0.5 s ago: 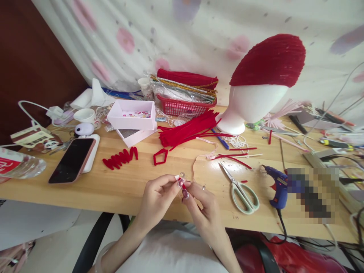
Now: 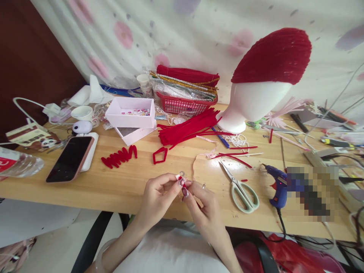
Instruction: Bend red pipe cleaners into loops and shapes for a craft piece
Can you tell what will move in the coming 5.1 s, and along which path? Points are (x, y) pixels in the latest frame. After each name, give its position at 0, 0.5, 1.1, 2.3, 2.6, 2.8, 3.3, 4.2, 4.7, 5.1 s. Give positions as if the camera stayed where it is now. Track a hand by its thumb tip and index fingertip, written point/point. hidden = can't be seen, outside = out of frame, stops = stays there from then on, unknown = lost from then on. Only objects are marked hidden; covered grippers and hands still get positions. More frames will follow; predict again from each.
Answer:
short red pipe cleaner: (183, 187) (183, 184) (194, 181) (194, 171) (193, 167) (194, 166) (193, 167) (195, 167) (199, 171) (217, 167)
pink ribbon strip: (179, 178) (180, 177) (191, 179) (192, 170) (192, 169) (192, 169) (194, 178) (194, 179) (196, 182) (198, 169)
left hand: (182, 181)/(185, 185) (182, 179)/(185, 183) (192, 160)/(191, 164) (192, 151)/(191, 154) (193, 152)/(192, 155) (192, 152)/(192, 155) (192, 153)/(192, 158) (193, 154)/(194, 158) (198, 166)/(203, 166) (197, 151)/(198, 146)
right hand: (185, 190)/(183, 204) (185, 189)/(183, 201) (195, 175)/(189, 189) (198, 171)/(191, 179) (197, 172)/(190, 174) (197, 173)/(190, 174) (198, 174)/(190, 177) (199, 173)/(190, 176) (199, 174)/(191, 175) (224, 172)/(217, 169)

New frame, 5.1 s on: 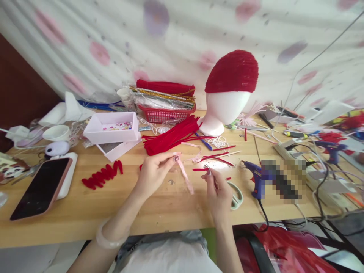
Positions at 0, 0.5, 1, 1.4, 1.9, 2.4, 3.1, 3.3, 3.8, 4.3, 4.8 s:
short red pipe cleaner: (201, 170) (186, 187) (166, 174) (157, 186) (149, 190) (151, 192) (158, 187) (157, 188) (158, 190) (156, 188) (157, 187)
pink ribbon strip: (185, 174) (181, 168) stops
left hand: (179, 159)/(181, 153) (194, 184)/(187, 184) (166, 177)/(164, 170) (154, 185)/(157, 181) (139, 181)/(149, 183) (142, 178)/(145, 181) (125, 170)/(122, 198) (144, 177)/(144, 183) (87, 163)/(90, 184) unknown
right hand: (208, 174)/(202, 172) (190, 179)/(182, 173) (172, 186)/(161, 182) (161, 189)/(157, 206) (157, 193)/(161, 211) (155, 202)/(156, 215) (163, 197)/(164, 211) (163, 198)/(165, 210) (167, 200)/(168, 211) (164, 198)/(166, 210) (164, 196)/(165, 213)

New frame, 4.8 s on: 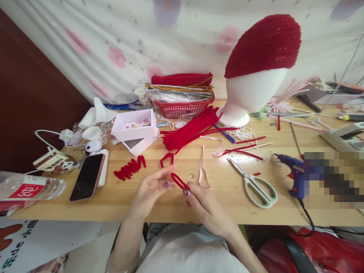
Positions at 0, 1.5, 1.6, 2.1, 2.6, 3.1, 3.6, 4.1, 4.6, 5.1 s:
short red pipe cleaner: (179, 181) (177, 186) (177, 186) (181, 190) (178, 187) (178, 183) (177, 183) (190, 191) (184, 185) (193, 192)
left hand: (169, 180)/(170, 175) (171, 177)/(171, 178) (170, 177)/(171, 179) (172, 178)/(172, 181) (171, 176)/(172, 177) (169, 173)/(172, 172) (170, 174)/(165, 168) (183, 190)/(195, 190) (168, 159)/(168, 171) (188, 191)/(193, 191)
right hand: (186, 191)/(188, 207) (188, 194)/(186, 209) (188, 197)/(188, 211) (191, 192)/(184, 208) (185, 193)/(183, 204) (185, 188)/(179, 199) (186, 188)/(182, 201) (193, 191)/(190, 204) (194, 193)/(192, 204) (196, 191)/(191, 204)

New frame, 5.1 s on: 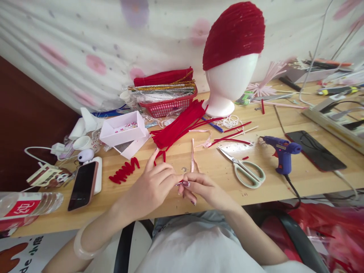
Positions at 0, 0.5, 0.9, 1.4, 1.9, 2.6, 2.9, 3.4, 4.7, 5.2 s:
short red pipe cleaner: (180, 183) (180, 182) (184, 181) (176, 180) (189, 177) (191, 173) (191, 175) (182, 174) (186, 166) (184, 171)
left hand: (175, 182)/(182, 182) (174, 181)/(178, 181) (179, 180)/(177, 186) (184, 177)/(179, 183) (184, 176)/(183, 181) (187, 172)/(186, 176) (188, 174)/(185, 181) (189, 165)/(190, 170) (185, 165)/(188, 166) (175, 170)/(180, 171)
right hand: (183, 181)/(180, 193) (184, 181)/(183, 191) (185, 181)/(186, 192) (187, 184)/(186, 191) (191, 176)/(192, 185) (193, 174)/(195, 183) (194, 176)/(195, 183) (190, 177)/(191, 183) (199, 170)/(197, 179) (189, 171)/(182, 181)

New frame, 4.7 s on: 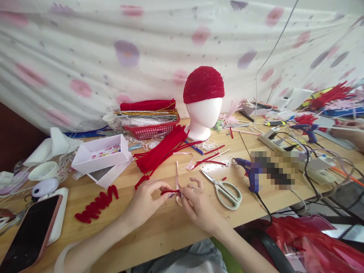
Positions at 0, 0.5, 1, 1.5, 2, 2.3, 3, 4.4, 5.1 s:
short red pipe cleaner: (171, 192) (169, 199) (165, 206) (165, 208) (163, 213) (162, 215) (160, 211) (161, 215) (164, 214)
left hand: (170, 192)/(173, 193) (160, 198)/(165, 199) (156, 208)/(162, 207) (157, 200)/(154, 211) (162, 199)/(158, 207) (161, 200)/(159, 209) (156, 200)/(158, 195) (157, 200)/(158, 211) (160, 207)/(165, 215)
right hand: (183, 196)/(182, 206) (174, 199)/(167, 211) (173, 201)/(170, 218) (173, 216)/(171, 229) (163, 218)/(158, 236) (159, 222)/(156, 238) (159, 220)/(160, 241) (163, 221)/(161, 235) (167, 212)/(166, 229)

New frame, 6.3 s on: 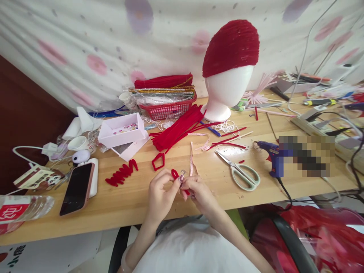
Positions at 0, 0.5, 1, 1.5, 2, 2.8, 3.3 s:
short red pipe cleaner: (177, 179) (177, 184) (170, 195) (174, 175) (170, 185) (155, 175) (158, 181)
left hand: (181, 177)/(181, 188) (171, 170)/(181, 180) (161, 168)/(162, 174) (175, 177)/(176, 180) (163, 178)/(166, 180) (145, 173)/(147, 170) (152, 175)/(151, 171)
right hand: (182, 187)/(185, 199) (182, 192)/(191, 202) (176, 201)/(184, 208) (177, 183)/(183, 195) (172, 186)/(175, 199) (165, 181)/(162, 177) (163, 187)/(162, 187)

